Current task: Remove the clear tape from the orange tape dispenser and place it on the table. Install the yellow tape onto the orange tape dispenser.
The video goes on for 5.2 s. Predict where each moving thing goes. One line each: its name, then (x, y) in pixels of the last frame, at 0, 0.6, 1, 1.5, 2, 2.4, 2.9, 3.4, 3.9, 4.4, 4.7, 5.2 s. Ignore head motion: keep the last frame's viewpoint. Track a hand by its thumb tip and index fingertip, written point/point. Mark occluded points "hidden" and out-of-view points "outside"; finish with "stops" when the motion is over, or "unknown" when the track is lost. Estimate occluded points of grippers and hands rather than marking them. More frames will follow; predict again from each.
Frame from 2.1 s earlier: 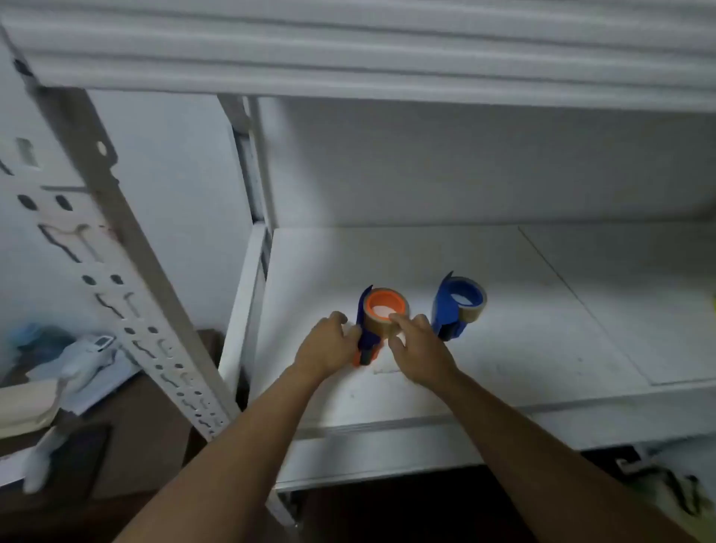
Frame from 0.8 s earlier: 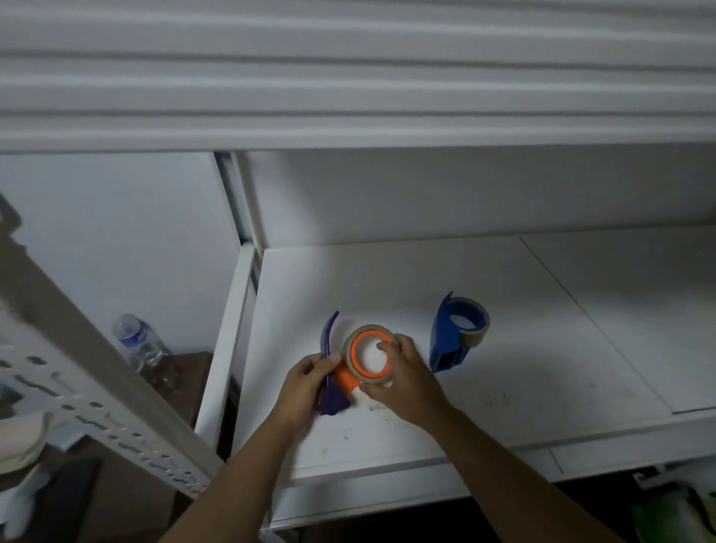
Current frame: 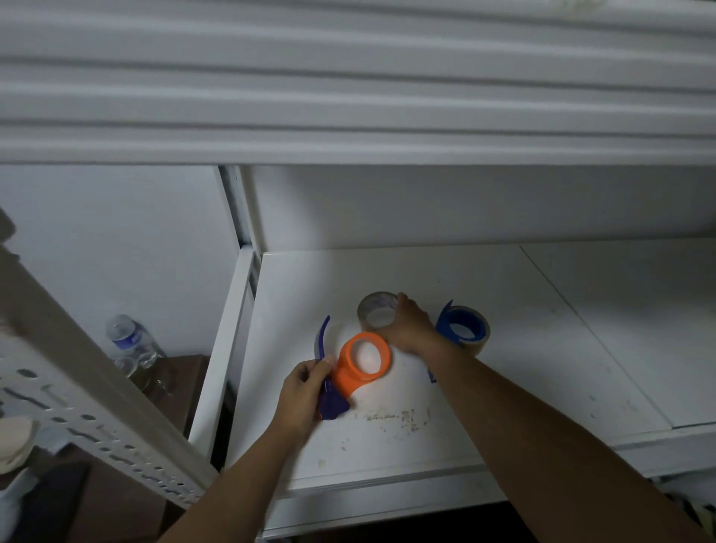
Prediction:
orange tape dispenser with blue guard: (350, 373) (351, 375) (349, 375) (343, 368) (439, 360) (605, 454) outside outside outside outside outside outside
brownish clear tape roll: (380, 312) (360, 304) (349, 284) stops
left hand: (332, 359)/(330, 376) (334, 359)/(331, 374) (332, 359)/(331, 372) (324, 352)/(328, 372) (416, 336)/(421, 354) (593, 420)/(582, 443) outside outside outside outside outside outside
right hand: (363, 330)/(397, 296) (375, 314)/(372, 311) (359, 309)/(355, 312) (364, 343)/(369, 353) (477, 339)/(478, 341) (645, 445)/(641, 440) outside outside outside outside outside outside

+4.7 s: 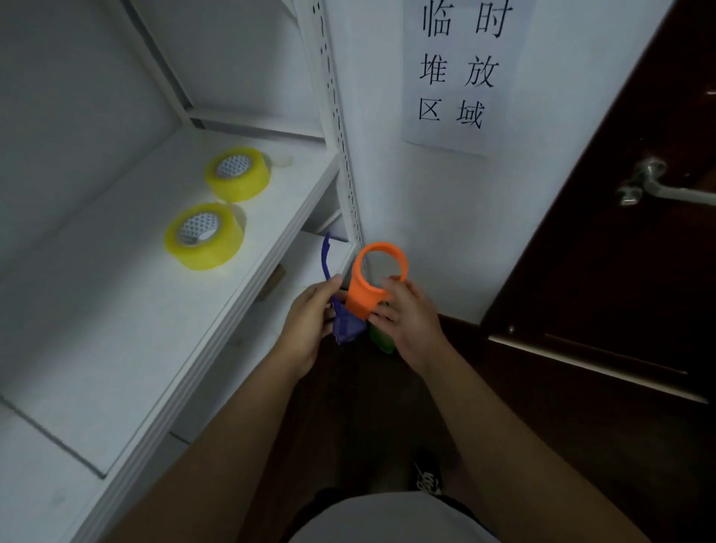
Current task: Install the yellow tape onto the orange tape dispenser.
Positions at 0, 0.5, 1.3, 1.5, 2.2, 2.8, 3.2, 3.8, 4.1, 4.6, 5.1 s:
orange tape dispenser with blue guard: (364, 293) (306, 242) (170, 189) (155, 193) (156, 271) (147, 284) (144, 286) (159, 272) (164, 270) (182, 259) (185, 265)
yellow tape roll: (204, 235) (204, 235) (204, 235) (204, 235) (203, 241) (198, 249) (198, 242) (203, 236) (184, 198) (152, 193) (163, 232)
left hand: (341, 278)/(349, 290) (280, 231)/(290, 243) (139, 188)/(157, 199) (126, 198)/(148, 207) (133, 283)/(157, 284) (125, 301)/(153, 297) (121, 299)/(149, 300) (135, 276)/(160, 286) (139, 275)/(162, 285) (166, 263)/(187, 273) (165, 262)/(185, 277)
right hand: (379, 281)/(380, 277) (320, 231)/(321, 233) (227, 184)/(219, 185) (224, 189)/(220, 191) (240, 235)/(208, 230) (223, 223)/(199, 237) (224, 227)/(201, 233) (226, 236)/(207, 232) (176, 185)/(179, 186) (166, 153)/(149, 168) (185, 196)/(172, 210)

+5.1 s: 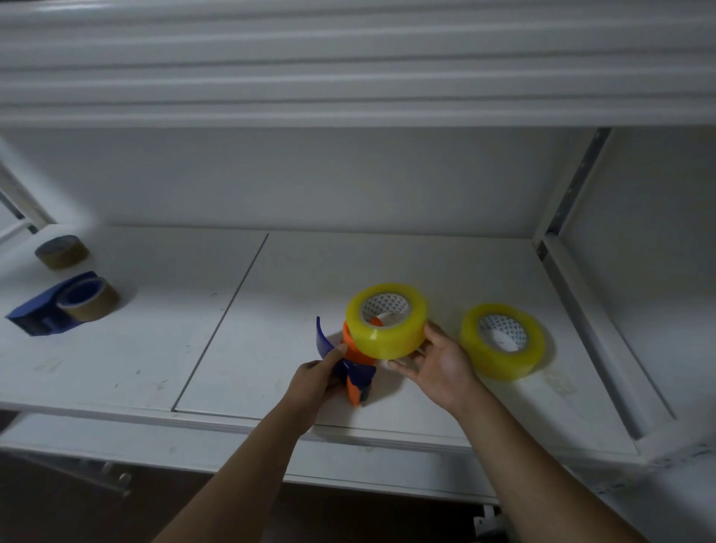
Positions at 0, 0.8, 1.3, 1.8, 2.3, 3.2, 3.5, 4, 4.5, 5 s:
orange tape dispenser with blue guard: (357, 364) (361, 359) (361, 357) (355, 354) (359, 346) (351, 371) (282, 391) (147, 423) (104, 388) (44, 365)
yellow tape roll: (386, 319) (374, 321) (370, 328) (366, 335) (373, 326) (366, 344) (296, 362) (161, 392) (120, 361) (62, 341)
left hand: (346, 351)/(349, 367) (350, 356)/(356, 368) (352, 353)/(358, 368) (352, 347)/(350, 363) (351, 343)/(356, 360) (343, 355)/(343, 357) (270, 376)/(277, 376) (127, 409)/(149, 408) (86, 373)/(104, 377) (24, 350)/(48, 354)
right hand: (423, 324)/(405, 318) (395, 321)/(389, 328) (381, 326)/(393, 340) (399, 328)/(413, 355) (393, 322)/(404, 322) (387, 339)/(382, 332) (315, 354)/(312, 347) (176, 385)/(182, 379) (136, 349)/(142, 349) (72, 331)/(81, 330)

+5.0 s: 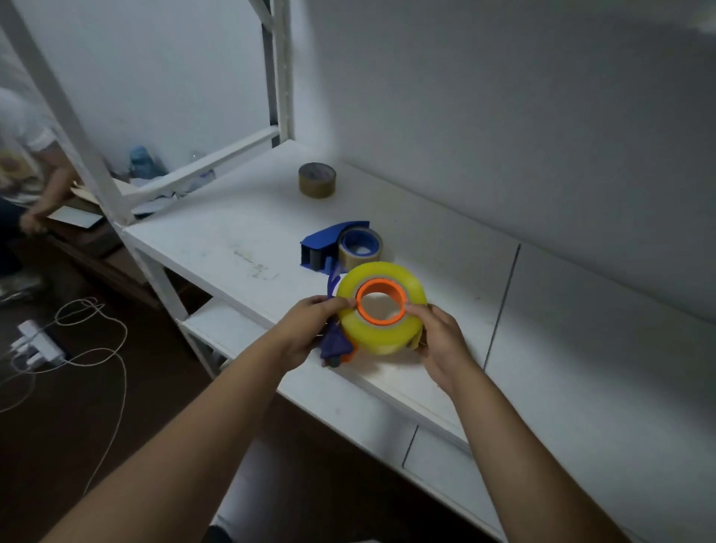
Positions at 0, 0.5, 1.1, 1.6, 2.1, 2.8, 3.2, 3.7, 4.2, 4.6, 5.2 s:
orange tape dispenser with blue guard: (358, 324) (277, 293) (274, 225) (246, 222) (207, 226) (224, 227) (217, 223) (217, 223) (220, 221) (232, 220) (242, 205)
yellow tape roll: (381, 307) (303, 281) (299, 217) (270, 216) (226, 221) (242, 226) (235, 221) (237, 221) (239, 221) (250, 225) (257, 220)
left hand: (353, 302)/(348, 307) (272, 271)/(277, 280) (269, 206)/(276, 222) (244, 202)/(254, 217) (208, 206)/(205, 218) (226, 193)/(229, 205) (221, 190)/(222, 204) (219, 195)/(225, 207) (226, 193)/(230, 202) (242, 192)/(248, 205) (211, 215)/(216, 215)
right hand: (403, 304)/(399, 302) (320, 280)/(322, 281) (315, 211)/(320, 225) (282, 216)/(287, 223) (238, 220)/(241, 235) (251, 220)/(278, 226) (217, 240)/(245, 223) (212, 227)/(238, 224) (213, 235)/(238, 230) (229, 243)/(249, 229) (224, 227)/(254, 224)

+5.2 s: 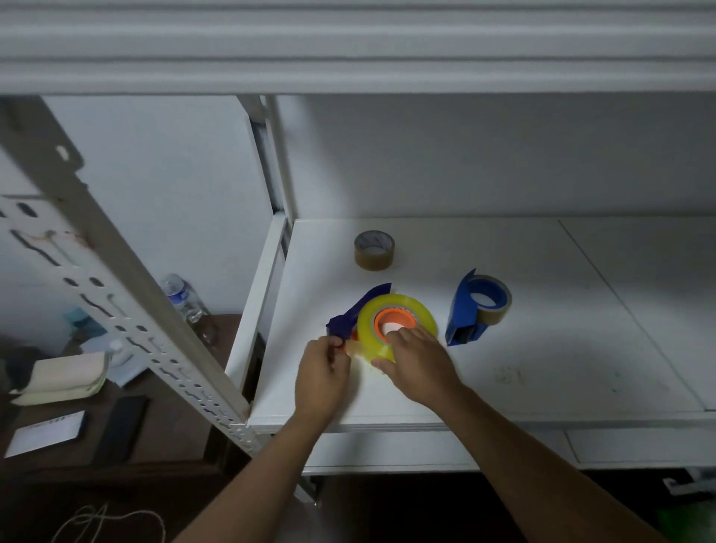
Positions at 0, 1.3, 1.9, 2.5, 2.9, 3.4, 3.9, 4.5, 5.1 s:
right hand: (372, 356)/(386, 333) (370, 353)/(384, 332) (365, 350)/(383, 332) (365, 351)/(381, 330) (365, 353)/(374, 322) (368, 352)/(382, 335) (360, 353)/(355, 318) (356, 349)/(351, 337) (350, 333)/(349, 332)

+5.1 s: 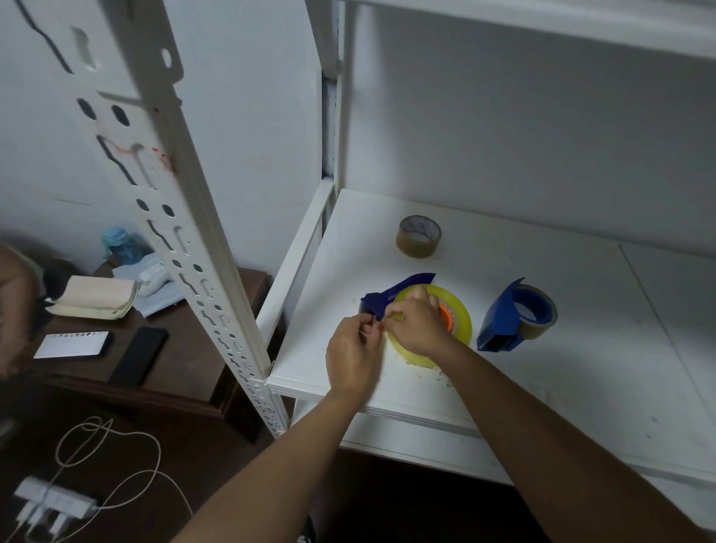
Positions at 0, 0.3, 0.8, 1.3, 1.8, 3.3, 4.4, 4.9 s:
orange tape dispenser with blue guard: (394, 303) (394, 302) (395, 302) (398, 306) (398, 306) (396, 308) (401, 316) (407, 323)
yellow tape roll: (430, 324) (430, 324) (431, 320) (428, 320) (428, 320) (425, 323) (429, 334) (435, 340)
left hand: (377, 324)/(374, 322) (378, 324)/(375, 325) (370, 324)/(376, 325) (368, 318)/(369, 325) (360, 314)/(361, 328) (338, 307)/(340, 309) (327, 301)/(329, 304) (321, 299)/(324, 300)
right hand: (383, 316)/(381, 315) (383, 316)/(380, 317) (383, 332)/(387, 315) (413, 358)/(421, 337) (407, 352)/(421, 333) (401, 353)/(415, 338) (406, 368)/(416, 346) (405, 373)/(418, 344)

